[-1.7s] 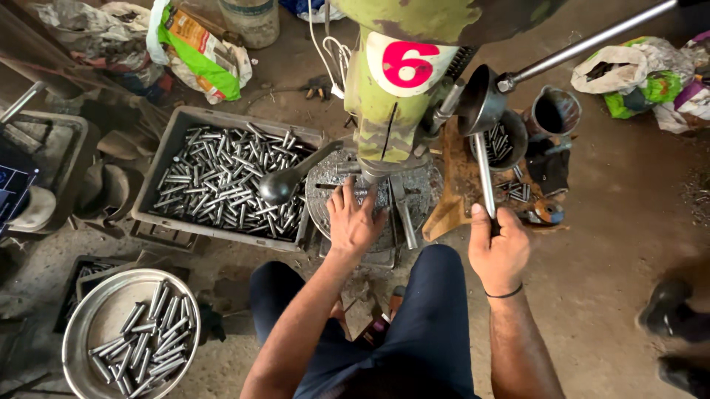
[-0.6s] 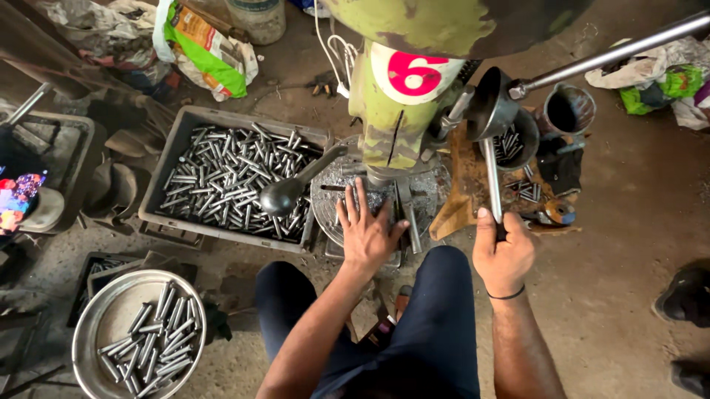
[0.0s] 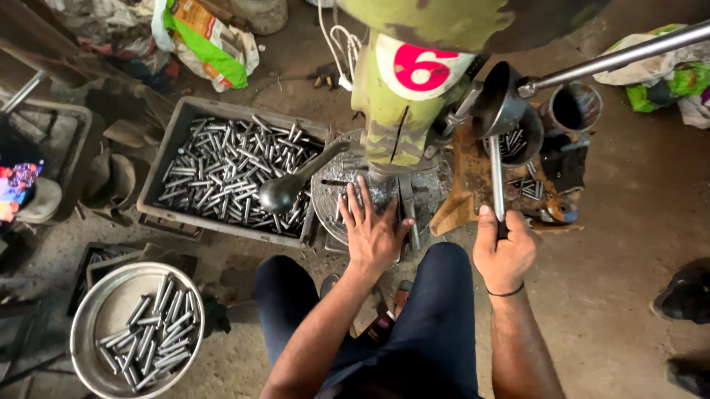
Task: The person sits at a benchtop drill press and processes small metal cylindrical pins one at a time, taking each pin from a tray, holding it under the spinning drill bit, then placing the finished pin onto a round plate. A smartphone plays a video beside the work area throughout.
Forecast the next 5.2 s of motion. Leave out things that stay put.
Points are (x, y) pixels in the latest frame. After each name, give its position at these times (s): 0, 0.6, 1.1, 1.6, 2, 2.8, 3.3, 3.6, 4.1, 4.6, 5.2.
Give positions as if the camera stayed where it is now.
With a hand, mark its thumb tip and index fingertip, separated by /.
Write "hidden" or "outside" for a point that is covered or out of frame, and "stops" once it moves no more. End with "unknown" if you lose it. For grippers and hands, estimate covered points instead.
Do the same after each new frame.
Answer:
left hand: (411, 221)/(393, 197) (409, 214)/(387, 188) (409, 215)/(392, 185) (333, 147)/(309, 123) (325, 177)/(308, 154) (366, 213)/(344, 182) (368, 208)/(341, 176) (362, 202)/(339, 160) (377, 216)/(354, 183) (375, 220)/(359, 188) (376, 225)/(358, 196)
right hand: (483, 208)/(496, 230) (485, 206)/(497, 229) (485, 206)/(498, 228) (484, 206)/(493, 224) (483, 205)/(493, 223) (481, 202)/(491, 221) (480, 201)/(490, 217) (479, 200)/(489, 216) (478, 198)/(489, 218) (480, 198)/(490, 219) (485, 203)/(491, 209)

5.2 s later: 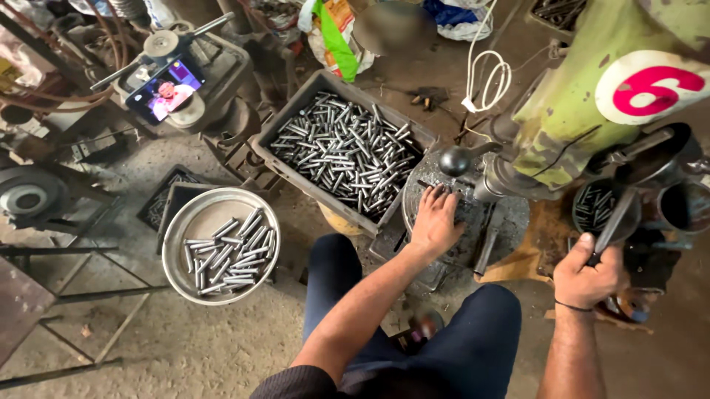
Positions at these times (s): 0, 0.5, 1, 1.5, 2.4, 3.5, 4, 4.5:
drill press feed lever: (614, 224) (613, 224) (612, 218) (662, 211) outside stops
thick steel guide bar: (486, 250) (486, 250) (486, 250) (486, 250) (542, 274) (551, 280) (550, 278) (536, 263)
thin metal rod: hidden hidden hidden (481, 239) (506, 239) hidden hidden (503, 235)
left hand: (462, 226)/(457, 194) (460, 228)/(457, 195) (459, 229)/(456, 196) (459, 273)/(469, 254) (519, 302)/(533, 296) (564, 258)/(559, 250) (549, 252)/(550, 246) (513, 292)/(531, 281)
right hand: (585, 238)/(588, 247) (586, 241)/(590, 247) (583, 236)/(590, 236) (543, 277)/(537, 286) (545, 308)/(537, 302) (566, 293)/(552, 284) (540, 292)/(531, 286) (541, 295)/(552, 280)

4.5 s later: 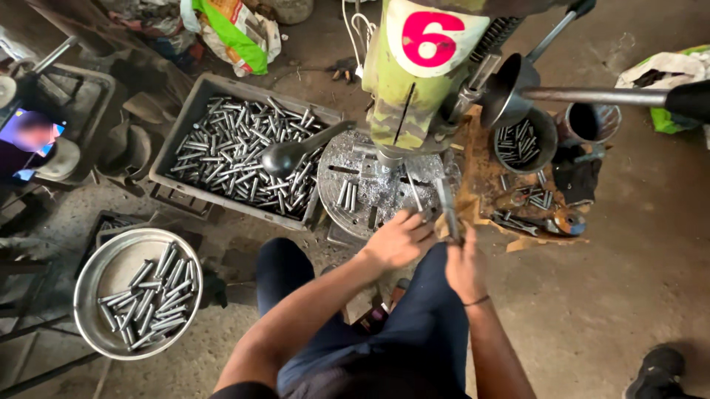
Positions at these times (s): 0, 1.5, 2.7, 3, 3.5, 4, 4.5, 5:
thick steel guide bar: (448, 208) (402, 212) stops
thin metal rod: (414, 191) (393, 203) stops
left hand: (422, 245)/(436, 230) (329, 178)/(330, 176) (337, 156)/(344, 136) (285, 166)/(293, 153) (290, 168)/(291, 160) (306, 164)/(312, 154) (307, 167)/(314, 161) (303, 162)/(312, 150)
right hand: (453, 239)/(460, 222) (429, 241)/(434, 233) (440, 230)/(442, 225) (445, 233)/(446, 228) (460, 242)/(461, 237) (464, 240)/(464, 236) (468, 242)/(471, 235) (477, 243)/(481, 237)

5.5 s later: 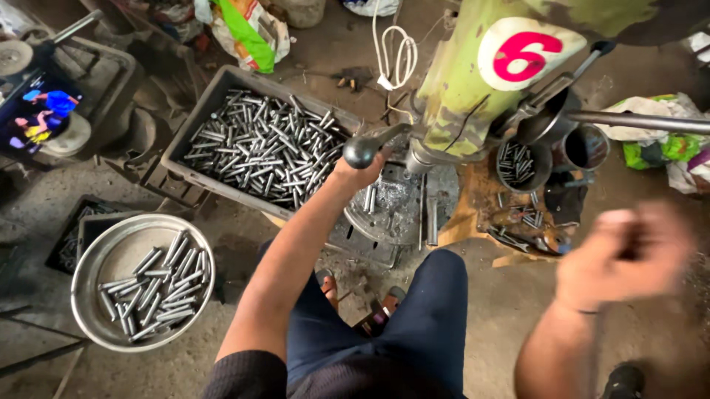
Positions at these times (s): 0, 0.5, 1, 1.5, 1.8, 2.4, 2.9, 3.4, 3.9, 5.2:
drill press feed lever: (643, 122) (565, 185) (549, 182) (549, 180) (551, 179) (547, 188) (548, 180) (545, 179) (540, 186) (542, 191)
small steel pin: hidden hidden hidden hidden hidden hidden (133, 237) (141, 228) (353, 193) (359, 190)
left hand: (384, 155)/(381, 145) (395, 201)/(384, 166) (400, 205)/(392, 171) (386, 203)/(380, 173) (292, 203)/(278, 187) (163, 249)/(153, 234) (137, 240)/(133, 232) (151, 236)/(142, 229) (356, 199)/(348, 191) (175, 242)/(161, 234)
right hand: (608, 210)/(615, 207) (571, 225)/(581, 227) (533, 227)/(535, 238) (531, 220)/(530, 230) (533, 225)/(533, 238) (530, 224)/(530, 234) (527, 222)/(529, 231) (524, 216)/(525, 221) (523, 216)/(525, 220) (523, 215)/(524, 228)

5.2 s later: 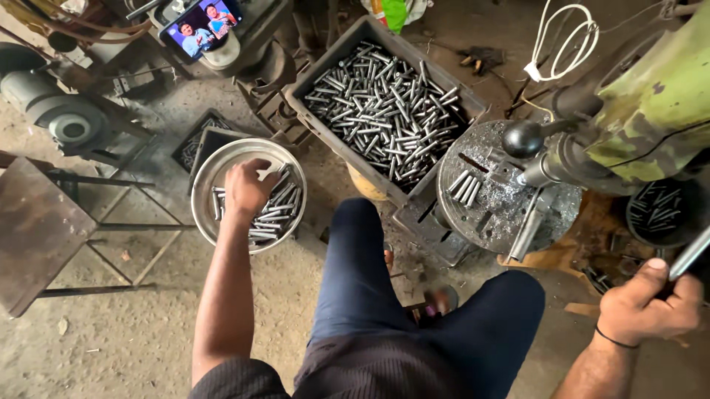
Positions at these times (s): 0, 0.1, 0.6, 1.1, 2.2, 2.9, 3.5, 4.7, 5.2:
left hand: (277, 175)/(268, 164) (282, 171)/(275, 160) (256, 159)/(253, 153) (264, 171)/(255, 164) (255, 182)/(251, 176) (266, 175)/(260, 167) (286, 177)/(286, 166) (256, 182)/(249, 180) (262, 187)/(266, 178)
right hand: (653, 273)/(646, 287) (654, 273)/(648, 285) (655, 271)/(649, 285) (655, 270)/(649, 290) (659, 265)/(651, 274) (660, 265)/(657, 279) stops

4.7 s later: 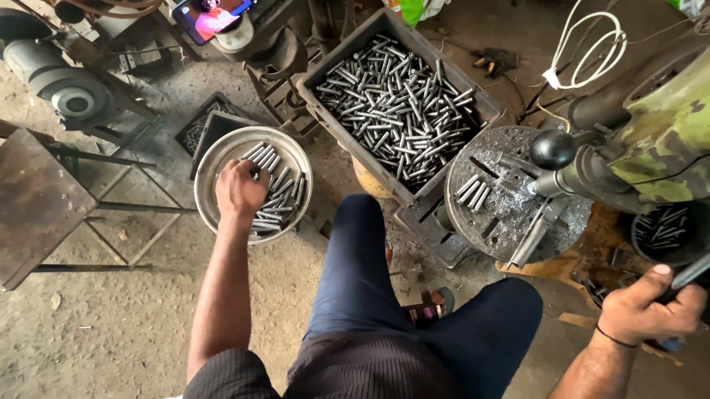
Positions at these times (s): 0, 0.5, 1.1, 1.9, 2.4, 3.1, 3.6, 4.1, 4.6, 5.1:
drill press feed lever: (691, 272) (692, 272) (695, 270) (691, 272) (692, 272) (695, 271) (702, 263) (705, 262) (701, 259) outside
left hand: (266, 173)/(260, 171) (272, 179)/(276, 170) (273, 174)/(265, 167) (273, 179)/(268, 176) (281, 167)/(274, 165) (287, 172)/(277, 170) (392, 179)/(391, 169) (526, 329)/(543, 301) (543, 353)/(550, 342) (491, 349)/(476, 335)
right hand: (656, 280)/(652, 296) (655, 280)/(652, 298) (656, 279)/(654, 292) (658, 277)/(659, 287) (659, 276)/(658, 286) (662, 271)/(658, 288) (659, 267)/(655, 287) (658, 268)/(650, 286) (659, 265)/(656, 278) (667, 352)/(658, 350)

